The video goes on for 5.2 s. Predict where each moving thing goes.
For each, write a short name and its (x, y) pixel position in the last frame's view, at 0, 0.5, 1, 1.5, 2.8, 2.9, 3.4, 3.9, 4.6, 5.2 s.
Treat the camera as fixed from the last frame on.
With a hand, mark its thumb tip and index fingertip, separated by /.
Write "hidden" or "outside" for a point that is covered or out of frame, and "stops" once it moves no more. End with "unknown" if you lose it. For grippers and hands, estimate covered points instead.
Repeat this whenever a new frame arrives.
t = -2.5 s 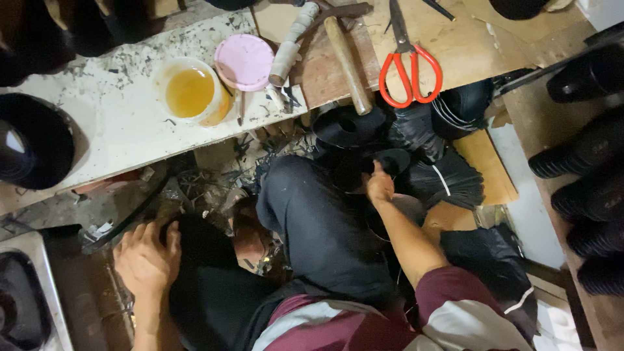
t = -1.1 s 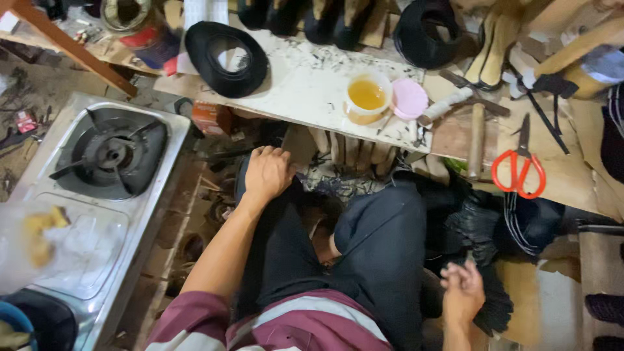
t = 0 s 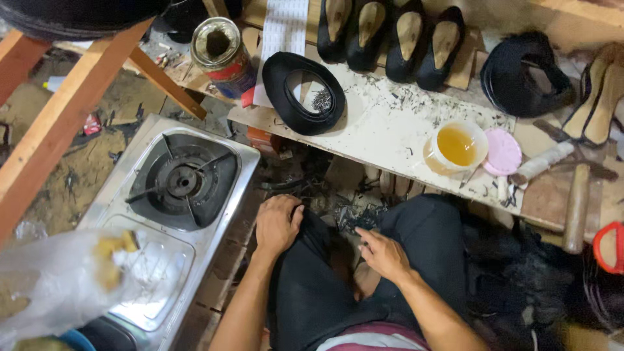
red-handled scissors: (612, 242) (612, 242) (612, 242) outside (445, 281) (443, 282) (446, 289) (441, 288) (437, 290) outside
black shoe upper: (302, 93) (302, 93) (302, 93) (305, 108) (365, 283) (365, 285) (366, 296) (364, 298) (363, 298) (387, 243)
left hand: (301, 208)/(299, 203) (335, 159)/(324, 123) (322, 150)/(320, 138) (309, 145)/(312, 138) (367, 274)/(380, 230) (366, 276)/(382, 232) (371, 279)/(386, 237) (366, 281)/(382, 238) (363, 279)/(381, 234) (355, 255)/(367, 219)
right hand: (357, 243)/(352, 222) (385, 255)/(383, 233) (398, 269)/(395, 245) outside (449, 306)/(456, 252) (446, 307)/(451, 252) (449, 312)/(449, 266) (438, 315)/(447, 259) (435, 310)/(438, 264) (619, 238)/outside

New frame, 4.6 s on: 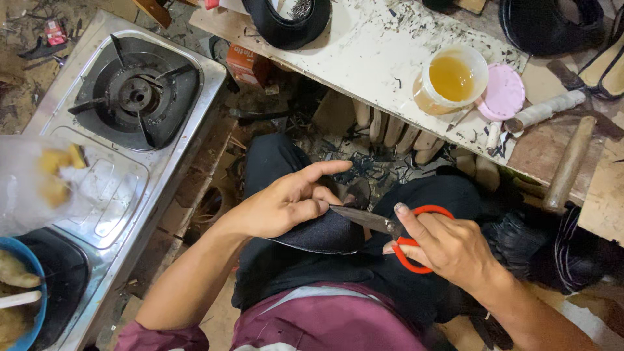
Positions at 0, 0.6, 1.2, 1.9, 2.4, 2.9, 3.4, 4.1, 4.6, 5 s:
red-handled scissors: (398, 231) outside stops
black shoe upper: (319, 232) (352, 178) (346, 139) (286, 210) (303, 221) (285, 223) (292, 230) (276, 211) (295, 173) (300, 180)
left hand: (318, 211)/(346, 166) (314, 186)/(333, 148) (321, 193)/(317, 200) (333, 186)/(335, 172) (342, 177)/(341, 164) (342, 203)/(325, 206) (331, 213)/(335, 195) (311, 202)/(324, 179) (329, 183)/(339, 158) (334, 189)/(346, 165)
right hand: (393, 251)/(403, 203) (602, 198)/outside (412, 201)/(419, 168) (374, 174)/(382, 143) (371, 182)/(377, 153) (358, 199)/(359, 167) (353, 209)/(352, 177) (427, 115)/(454, 81) (379, 197)/(361, 175) (382, 194)/(353, 177)

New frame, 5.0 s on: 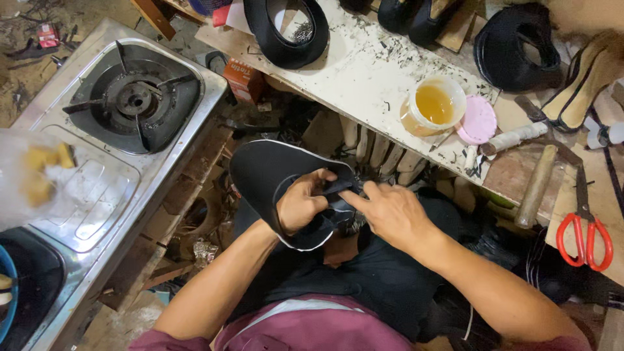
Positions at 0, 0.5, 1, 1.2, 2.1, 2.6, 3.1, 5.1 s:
black shoe upper: (291, 193) (290, 201) (269, 198) (272, 206) (256, 211) (265, 217) (306, 202) (249, 141)
left hand: (323, 203)/(335, 181) (320, 206)/(333, 189) (306, 213)/(318, 186) (291, 207)/(299, 178) (298, 191)/(302, 165) (307, 201)/(310, 169) (310, 205)/(308, 163) (251, 166)/(248, 150)
right hand: (368, 210)/(341, 192) (366, 224)/(339, 204) (361, 233)/(326, 218) (390, 202)/(374, 183) (343, 216)/(327, 192) (341, 223)/(315, 204) (340, 227)/(317, 215) unknown

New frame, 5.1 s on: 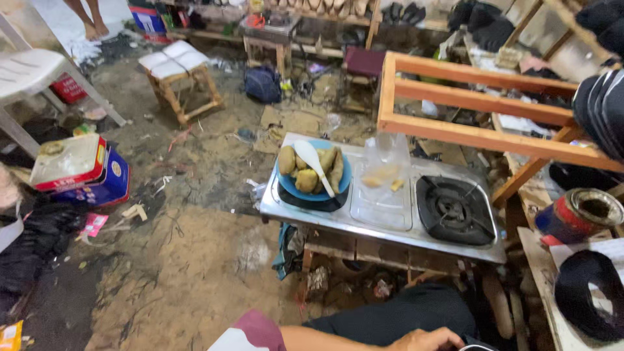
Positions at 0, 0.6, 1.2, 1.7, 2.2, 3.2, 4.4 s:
black shoe upper: (476, 345) (481, 331) (441, 292) (442, 300) outside (413, 350) outside
left hand: outside/(464, 344) outside/(475, 342) (483, 336)/(478, 335) (478, 349)/(471, 333) outside outside outside

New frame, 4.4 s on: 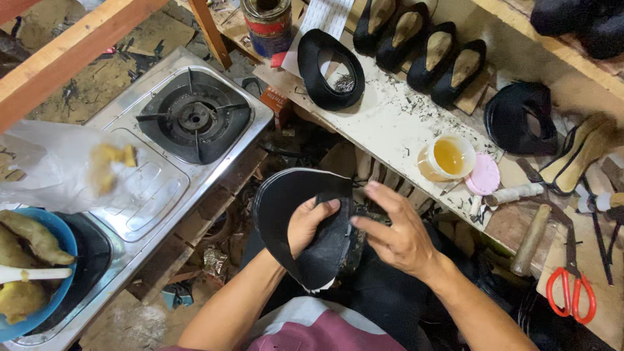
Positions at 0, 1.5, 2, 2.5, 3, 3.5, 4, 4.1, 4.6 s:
black shoe upper: (302, 226) (288, 241) (298, 248) (300, 250) (310, 245) (311, 228) (325, 234) (325, 232) (329, 230)
left hand: (335, 203)/(345, 206) (336, 207)/(343, 209) (316, 199)/(321, 198) (330, 195)/(338, 194) (320, 187)/(332, 185) (323, 183)/(323, 177) (339, 186)/(341, 184) stops
right hand: (367, 230)/(352, 217) (367, 240)/(351, 222) (426, 180)/(445, 160) (370, 225)/(363, 207) (384, 222)/(372, 213) (434, 182)/(444, 172) (376, 213)/(360, 196) (380, 209)/(365, 194) (366, 224)/(366, 196)

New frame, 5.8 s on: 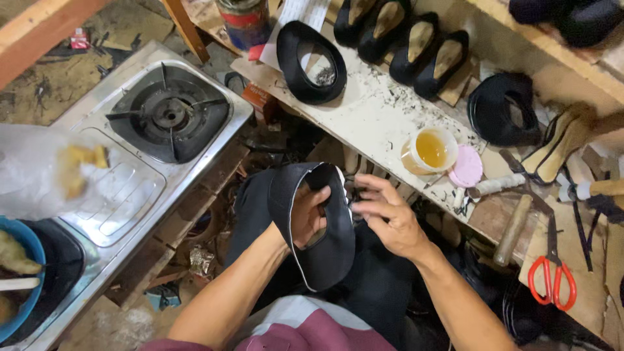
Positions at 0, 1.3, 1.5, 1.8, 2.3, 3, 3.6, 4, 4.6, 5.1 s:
black shoe upper: (312, 224) (300, 230) (283, 219) (277, 217) (282, 228) (274, 246) (267, 236) (267, 240) (280, 223) (304, 233)
left hand: (328, 189)/(337, 180) (327, 212)/(333, 225) (318, 217)/(317, 234) (309, 210)/(304, 224) (318, 225)/(317, 238) (316, 225)/(326, 226) (312, 218)/(320, 216) (312, 215)/(319, 216) (291, 193)/(291, 197) (316, 204)/(313, 211)
right hand: (364, 219)/(353, 205) (362, 224)/(361, 199) (404, 176)/(417, 157) (411, 178)/(419, 172) (356, 243)/(338, 230) (361, 232)/(360, 213) (356, 242)/(349, 223) (354, 243)/(340, 230) (408, 176)/(425, 156) (359, 231)/(356, 211)

